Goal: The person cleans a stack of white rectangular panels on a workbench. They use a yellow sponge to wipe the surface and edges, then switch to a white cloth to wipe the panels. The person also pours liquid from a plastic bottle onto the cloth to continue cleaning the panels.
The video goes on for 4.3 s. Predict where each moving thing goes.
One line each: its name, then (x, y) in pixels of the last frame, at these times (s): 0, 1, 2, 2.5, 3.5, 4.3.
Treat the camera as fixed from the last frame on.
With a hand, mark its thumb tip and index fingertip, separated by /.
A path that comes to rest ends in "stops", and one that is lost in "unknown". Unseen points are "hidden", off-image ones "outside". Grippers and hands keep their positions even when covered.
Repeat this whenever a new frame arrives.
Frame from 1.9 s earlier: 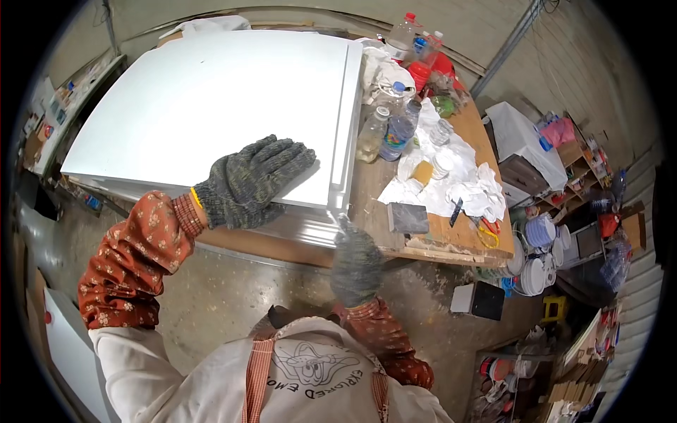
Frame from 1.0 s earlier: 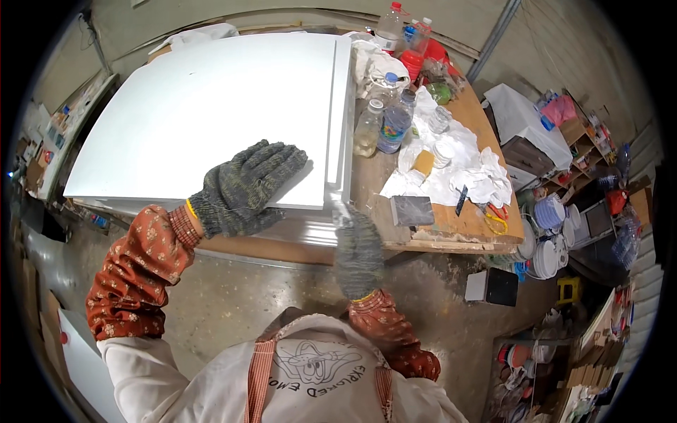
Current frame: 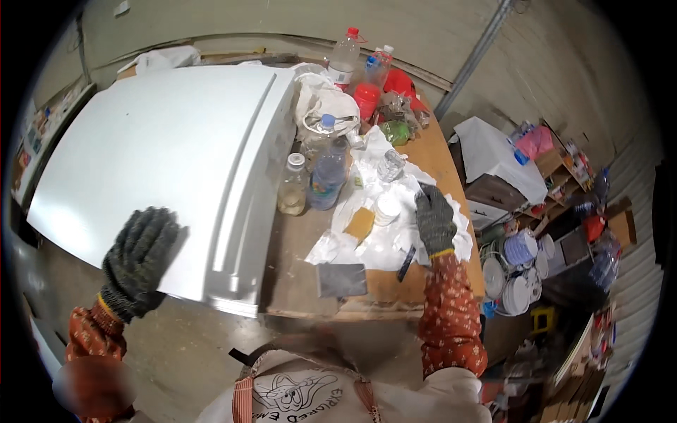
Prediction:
yellow sponge: (360, 223) (341, 225) (190, 347) (165, 382) (212, 339) (244, 353)
clear plastic bottle with blue cap: (320, 139) (320, 139) (320, 139) (320, 139) (395, 208) (388, 207)
left hand: (164, 254)/(173, 222) (140, 256)/(153, 218) (198, 369)/(156, 335) (182, 399)/(146, 386) (231, 365)/(177, 341) (220, 373)/(199, 328)
right hand: (422, 195)/(421, 188) (353, 242)/(338, 207) (338, 292)/(347, 263) (330, 102)/(339, 78) (418, 186)/(413, 166) (246, 358)/(257, 321)

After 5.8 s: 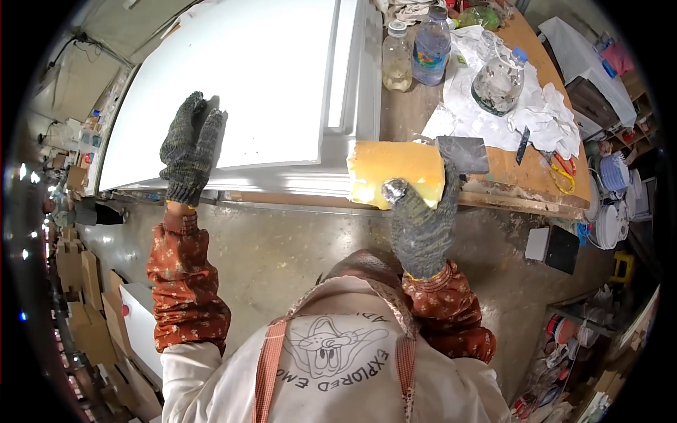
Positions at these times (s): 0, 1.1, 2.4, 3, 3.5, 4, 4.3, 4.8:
yellow sponge: (396, 174) (364, 192) (454, 105) (472, 117) stops
white cloth: (551, 123) (551, 123) (551, 123) (551, 123) (577, 109) (362, 141) (307, 170) (313, 223)
left hand: (208, 118)/(196, 98) (224, 116)/(203, 97) (201, 128)/(192, 106) (188, 142)/(180, 120) (206, 123)/(177, 106) (212, 114)/(182, 100) (221, 115)/(191, 96) (300, 232)/(286, 193)
right hand: (386, 184)/(424, 151) (343, 205)/(365, 165) (459, 116)/(461, 90) (504, 117)/(504, 95) (561, 106)/(572, 104) (362, 118)/(345, 81) (340, 192)/(328, 166) (325, 259)/(314, 238)

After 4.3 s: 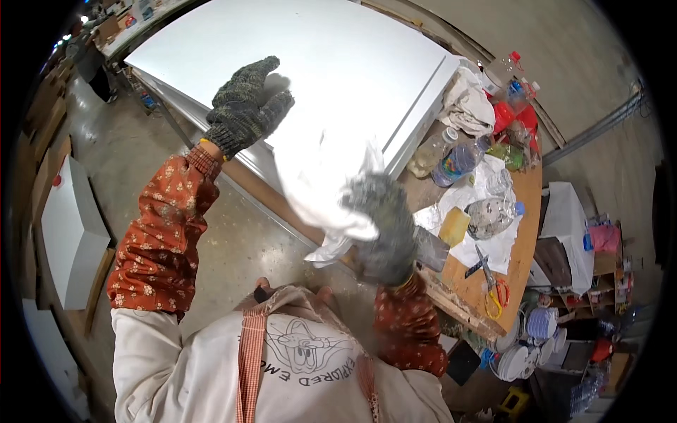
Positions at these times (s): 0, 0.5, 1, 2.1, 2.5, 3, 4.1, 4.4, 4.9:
white cloth: (323, 190) (299, 233) (223, 125) (320, 183) (153, 78) (152, 82) (130, 62) (126, 66) (168, 87)
left hand: (287, 96)/(279, 61) (285, 233)/(294, 196) (243, 157)/(227, 120) (323, 194)/(335, 182) (166, 74)/(161, 53) (160, 74)/(154, 58) (137, 61)/(138, 50) (133, 58)/(134, 47) (147, 80)/(159, 67)
right hand: (336, 223)/(343, 199) (297, 267)/(303, 246) (406, 102)/(431, 82) (397, 109)/(395, 97) (429, 120)/(428, 107) (394, 98)/(407, 83) (243, 74)/(247, 57) (167, 76)/(169, 57) (158, 97)/(157, 75)

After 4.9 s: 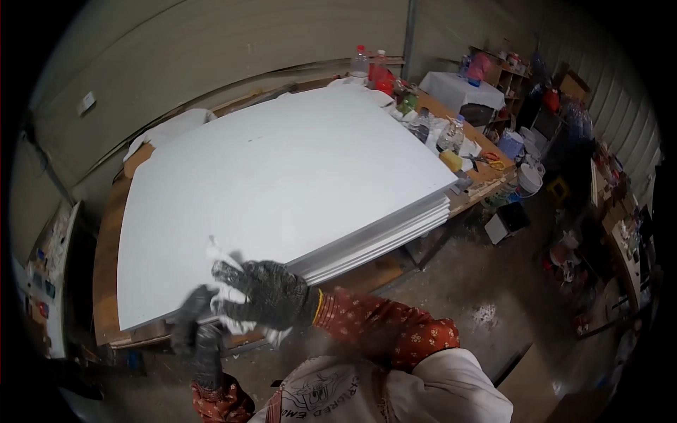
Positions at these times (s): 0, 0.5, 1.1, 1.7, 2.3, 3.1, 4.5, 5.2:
white cloth: (235, 296) (446, 203) (458, 263) (440, 129) (343, 147) (391, 222) (455, 180) (455, 180)
white rectangular panel: (270, 185) (270, 185) (274, 184) (276, 217) (252, 245) (269, 221) (274, 234) (274, 234)
left hand: (200, 317)/(192, 295) (228, 262)/(219, 245) (401, 191)/(402, 166) (390, 282)/(395, 259) (345, 346)/(332, 322) (188, 365)/(176, 348) (368, 403)/(353, 410) (289, 388)/(277, 388)
right hand: (245, 310)/(220, 294) (457, 179)/(461, 169) (468, 239)/(482, 222) (441, 126)/(446, 99) (324, 128)/(323, 106) (390, 183)/(397, 152) (428, 105)/(423, 99) (471, 142)/(459, 130)

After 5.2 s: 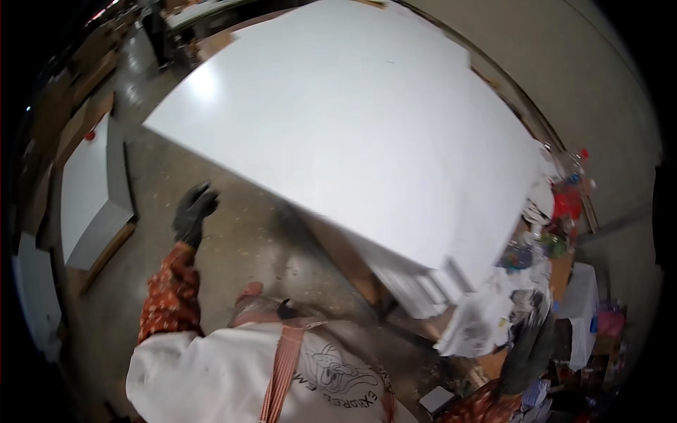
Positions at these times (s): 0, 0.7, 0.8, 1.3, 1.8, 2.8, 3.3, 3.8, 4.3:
small metal blade: hidden (392, 271) (389, 265) (373, 266) (371, 260) (376, 270) (371, 259) (377, 262) (382, 261)
left hand: (210, 191)/(211, 183) (200, 201)/(204, 182) (192, 197)/(196, 178) (222, 172)/(229, 146) (221, 170)/(229, 145) (220, 173)/(227, 145) (220, 172)/(226, 145) (221, 172)/(226, 145) (241, 179)/(240, 147)
right hand: (530, 322)/(542, 300) (384, 308)/(386, 282) (380, 303)/(384, 274) (370, 298)/(374, 273) (369, 298)/(367, 264) (373, 302)/(371, 281) (368, 300)/(370, 269) (375, 303)/(378, 277) (386, 284)/(395, 278)

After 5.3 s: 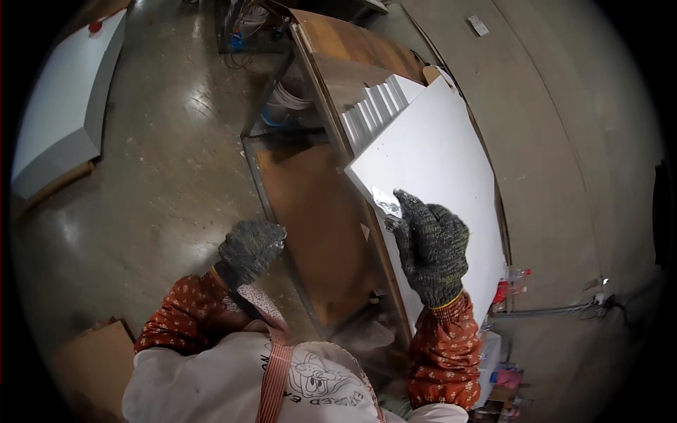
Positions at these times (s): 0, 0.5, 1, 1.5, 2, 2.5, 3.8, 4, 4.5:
small metal blade: (386, 203) (363, 180) (371, 179) (371, 185) (370, 185) (381, 179) (393, 176) (371, 190) (383, 181)
left hand: (273, 246)/(281, 231) (292, 262)/(299, 250) (280, 259)/(286, 246) (278, 267)/(286, 250) (276, 261)/(286, 245) (264, 263)/(272, 244) (264, 259)/(270, 247) (271, 258)/(273, 251) (265, 264)/(273, 252)
right hand: (402, 224)/(402, 193) (388, 199)/(372, 169) (396, 194)/(386, 173) (396, 208)/(386, 189) (385, 201)/(388, 201) (403, 180)/(397, 190) (406, 190)/(401, 192) (390, 200)/(387, 197) (399, 187)/(397, 171)

